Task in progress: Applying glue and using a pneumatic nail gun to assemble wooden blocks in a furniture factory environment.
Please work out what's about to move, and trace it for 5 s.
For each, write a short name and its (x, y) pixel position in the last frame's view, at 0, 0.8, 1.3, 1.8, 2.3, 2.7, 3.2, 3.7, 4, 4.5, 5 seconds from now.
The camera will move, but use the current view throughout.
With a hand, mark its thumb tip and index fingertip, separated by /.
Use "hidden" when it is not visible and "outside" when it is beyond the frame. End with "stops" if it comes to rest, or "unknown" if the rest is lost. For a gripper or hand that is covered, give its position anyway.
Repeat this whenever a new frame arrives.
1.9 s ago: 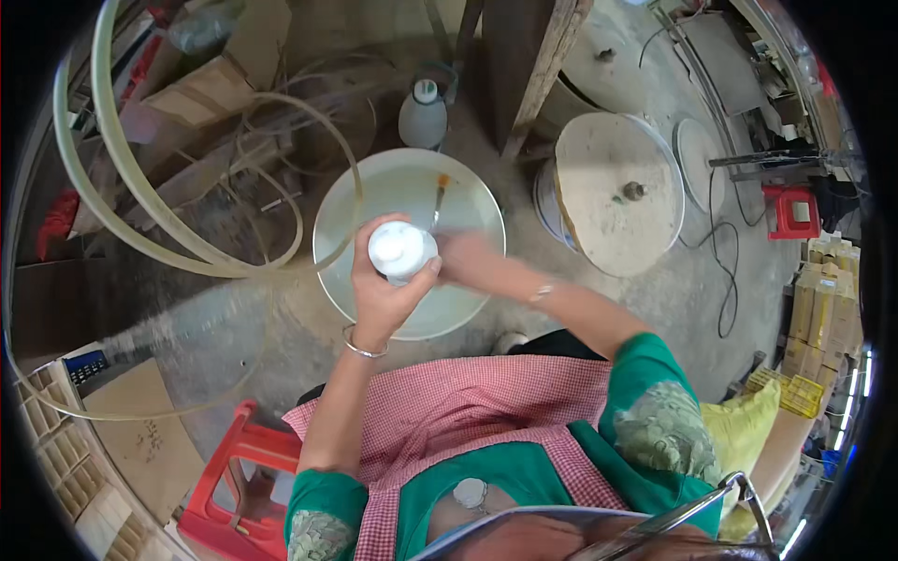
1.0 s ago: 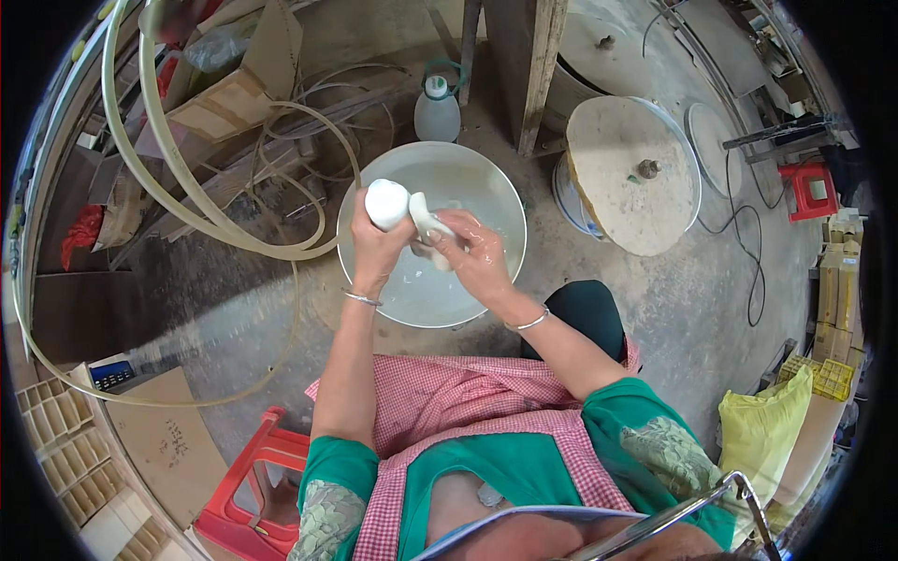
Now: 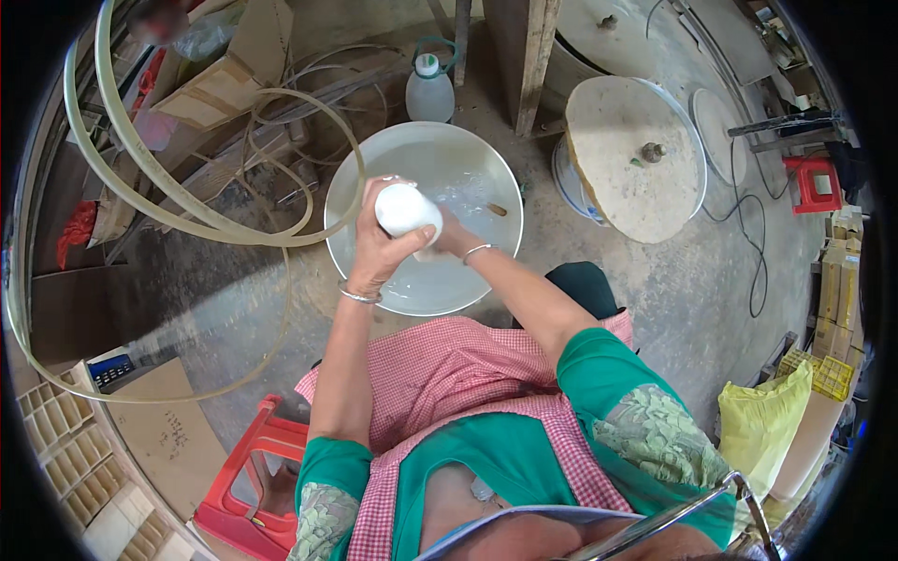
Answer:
white plastic glue bottle: (407, 212) (402, 201) (401, 191) (394, 184) (385, 190) (400, 199) (407, 198) (412, 187) (427, 192) (423, 202) (420, 189)
white cloth: (425, 250) (438, 207) (427, 184) (459, 164) (464, 207) (459, 205) (453, 204) (442, 193) (464, 195) (469, 209) (451, 202)
left hand: (428, 234)/(408, 196) (427, 216)/(393, 175) (430, 201)/(395, 174) (417, 190)/(386, 175) (413, 195)/(388, 170) (427, 225)/(411, 177) (434, 216)/(408, 184) (436, 192)/(399, 186) (443, 224)/(414, 174) (448, 237)/(437, 175) (447, 208)/(413, 178)
right hand: (408, 227)/(405, 215) (409, 158)/(401, 169) (402, 205)/(414, 174) (438, 187)/(440, 176) (434, 199)/(420, 184) (418, 202)/(403, 176) (414, 210)/(399, 181) (408, 201)/(402, 172) (428, 193)/(417, 164) (439, 207)/(420, 175) (422, 199)/(403, 166)

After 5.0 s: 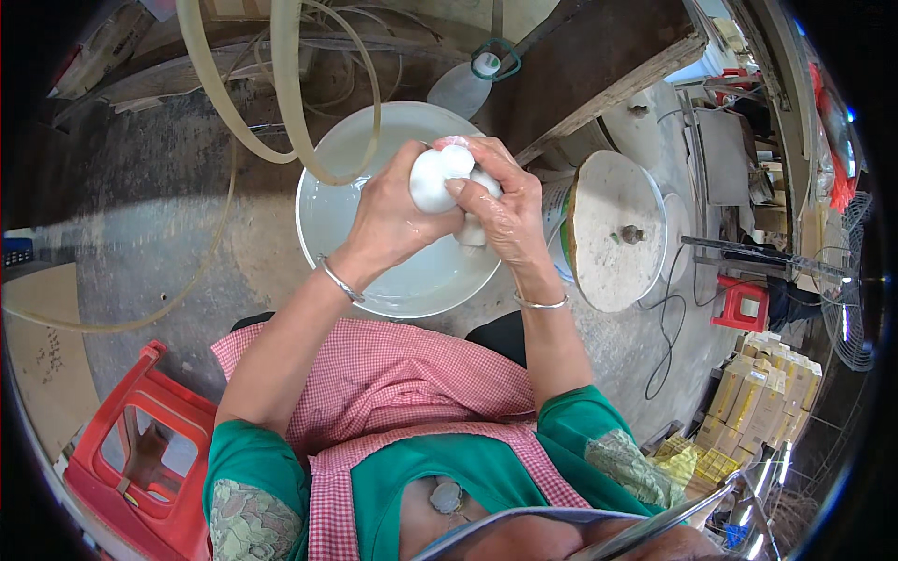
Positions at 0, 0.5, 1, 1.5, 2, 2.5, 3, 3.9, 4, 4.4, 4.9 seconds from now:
white plastic glue bottle: (438, 178) (437, 175) (438, 171) (446, 182) (440, 196) (441, 186) (453, 199) (430, 209) (431, 212) (421, 196) (408, 153)
white cloth: (478, 206) (474, 199) (469, 198) (492, 190) (486, 191) (483, 154) (476, 170) (443, 153) (429, 158) (432, 157) (454, 195)
left hand: (459, 209)/(434, 163) (453, 205)/(427, 163) (448, 197)/(417, 154) (452, 233)/(440, 149) (452, 250)/(456, 168) (464, 229)/(434, 167) (451, 226)/(432, 179) (439, 244)/(435, 192) (441, 249)/(436, 197) (441, 236)/(439, 188) (437, 185)/(415, 139)
right hand: (450, 189)/(445, 146) (441, 183)/(439, 144) (446, 183)/(444, 141) (465, 188)/(460, 150) (462, 212)/(448, 166) (449, 201)/(439, 159) (468, 149)/(462, 159) (446, 149)/(442, 142) (441, 149)/(430, 144) (432, 221)/(425, 159) (442, 158)/(454, 161)

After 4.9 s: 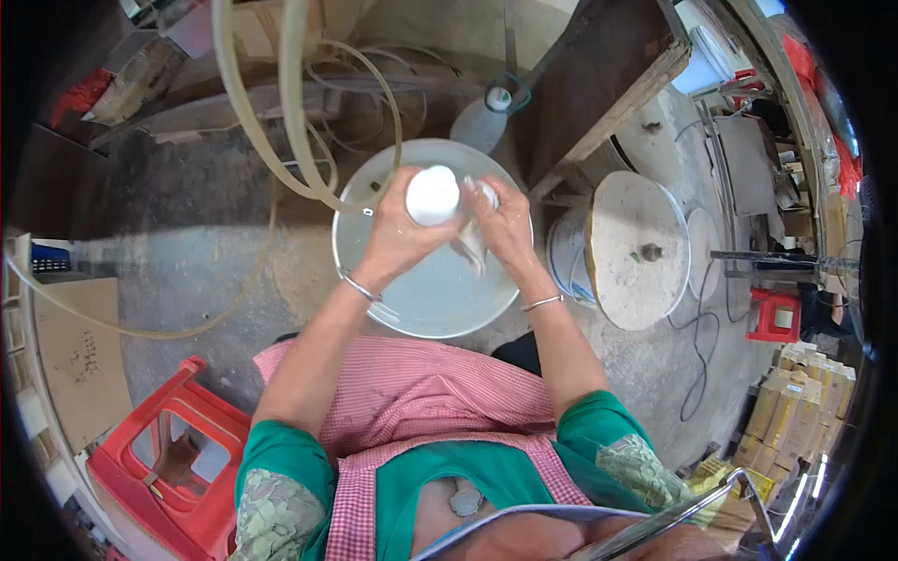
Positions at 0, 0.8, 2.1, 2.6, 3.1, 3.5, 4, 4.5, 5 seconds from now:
right hand: (461, 199)/(473, 201) (397, 299)/(414, 297) (407, 321)/(397, 310) (401, 321)/(393, 310) (385, 326)/(396, 309) (389, 328)/(399, 308) (389, 321)/(398, 301) (358, 283)/(371, 269) (377, 290)/(394, 275)

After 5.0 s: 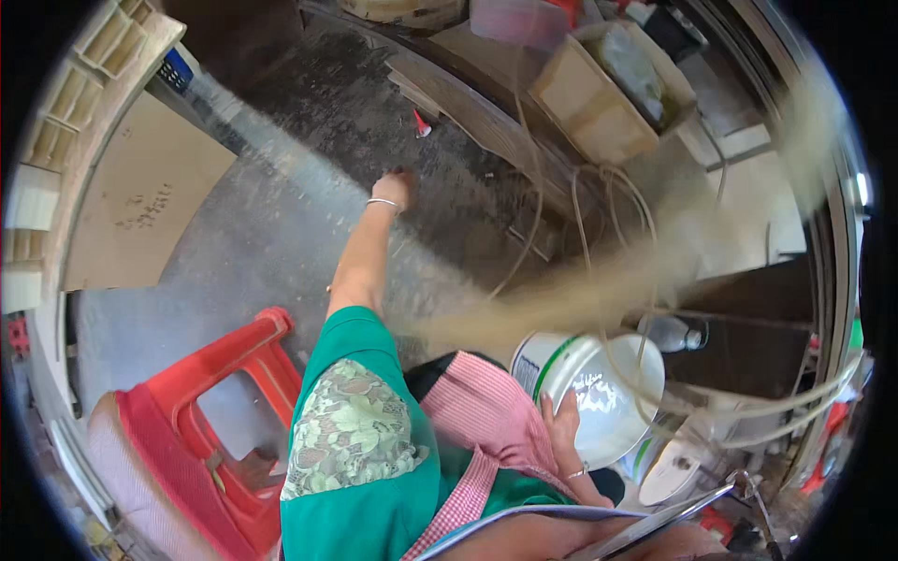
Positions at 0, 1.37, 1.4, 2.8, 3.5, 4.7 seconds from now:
red nozzle cap: (421, 123) (414, 189) (409, 193) hidden hidden (611, 410)
left hand: (404, 189)/(407, 173) (426, 191)/(428, 186) (419, 194)/(421, 189) (573, 394)/(575, 378) (572, 370)/(567, 363) (590, 404)/(586, 401)
right hand: (542, 397)/(557, 392) (580, 402)/(570, 393) (590, 399)/(572, 393) (606, 372)/(597, 371) (605, 375)/(599, 367) (614, 368)/(595, 370)

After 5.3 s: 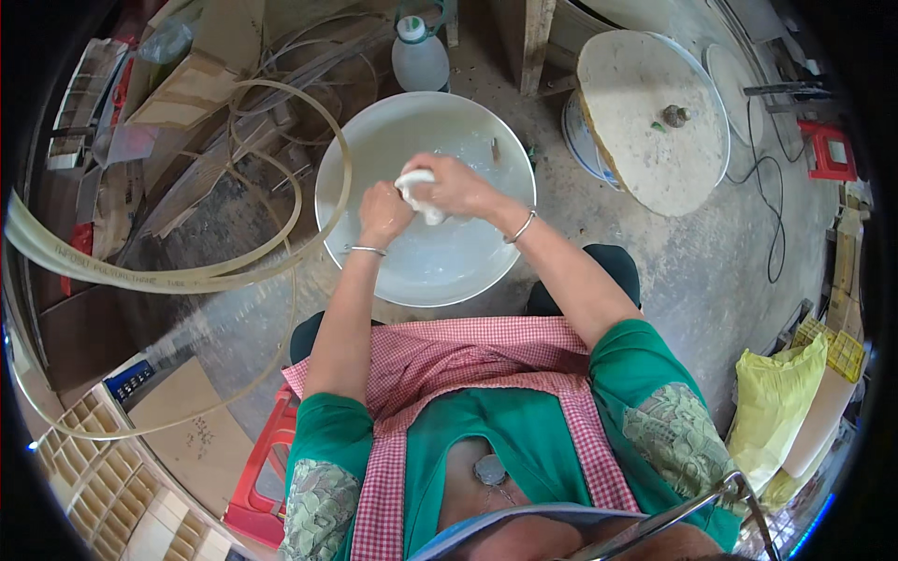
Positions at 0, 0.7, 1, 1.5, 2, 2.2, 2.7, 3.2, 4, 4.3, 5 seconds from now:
white cloth: (418, 194) (446, 207) (439, 204) (430, 226) (413, 221) (428, 228) (440, 177) (424, 189) (420, 184) (430, 180) (453, 169)
red nozzle cap: (424, 205) (420, 204) (418, 202) hidden hidden hidden (382, 190) (400, 184) (413, 200) (418, 205) (428, 222)
left hand: (415, 201)/(402, 199) (420, 205)/(412, 205) (417, 201)/(409, 201) (413, 218)/(408, 213) (416, 227)/(418, 212) (412, 221)/(415, 202) (405, 188)/(390, 186) (408, 189)/(401, 178) (441, 197)/(434, 183) (419, 214)/(408, 205) (443, 164)/(431, 151)
right hand: (411, 190)/(409, 177) (436, 209)/(441, 192) (436, 202)/(434, 190) (428, 221)/(429, 211) (422, 224)/(412, 211) (426, 221)/(421, 205) (426, 174)/(426, 175) (420, 180)/(415, 173) (416, 158)/(431, 158) (446, 170)/(456, 157) (428, 155)/(428, 145)

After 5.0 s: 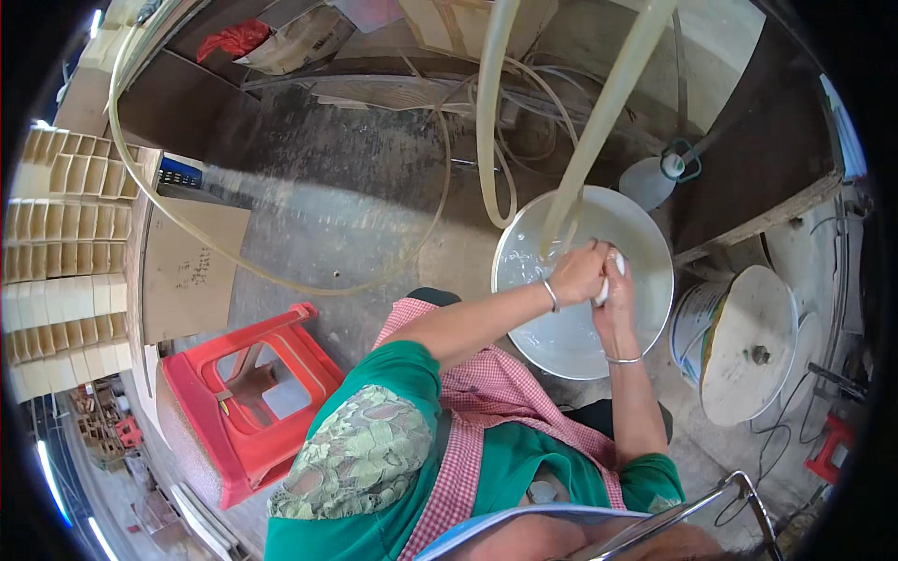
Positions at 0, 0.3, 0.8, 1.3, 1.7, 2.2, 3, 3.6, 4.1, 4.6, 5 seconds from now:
white cloth: (610, 276) (618, 275) (619, 291) (577, 344) (189, 271) outside (194, 8) (165, 50) (245, 242) (678, 342) hidden
red nozzle cap: (562, 296) (563, 306) (565, 323) (533, 374) (143, 353) (124, 319) (133, 285) (146, 309) (241, 336) (422, 366) (572, 372)
left hand: (608, 267)/(607, 251) (603, 301)/(615, 269) (577, 337)/(568, 328) (554, 381)/(553, 342) (152, 345)/(146, 288) (129, 299)/(135, 283) (138, 266)/(147, 256) (153, 287)/(161, 284) (185, 388)/(199, 415) (428, 462)/(415, 478) (584, 391)/(580, 381)
right hand: (607, 253)/(606, 243) (618, 254)/(609, 252) (624, 273)/(618, 279) (608, 315)/(569, 309) (164, 253)/(215, 194) outside (184, 1)/outside (178, 48)/(164, 43) (278, 289)/(270, 202) (683, 380)/(694, 334) unknown

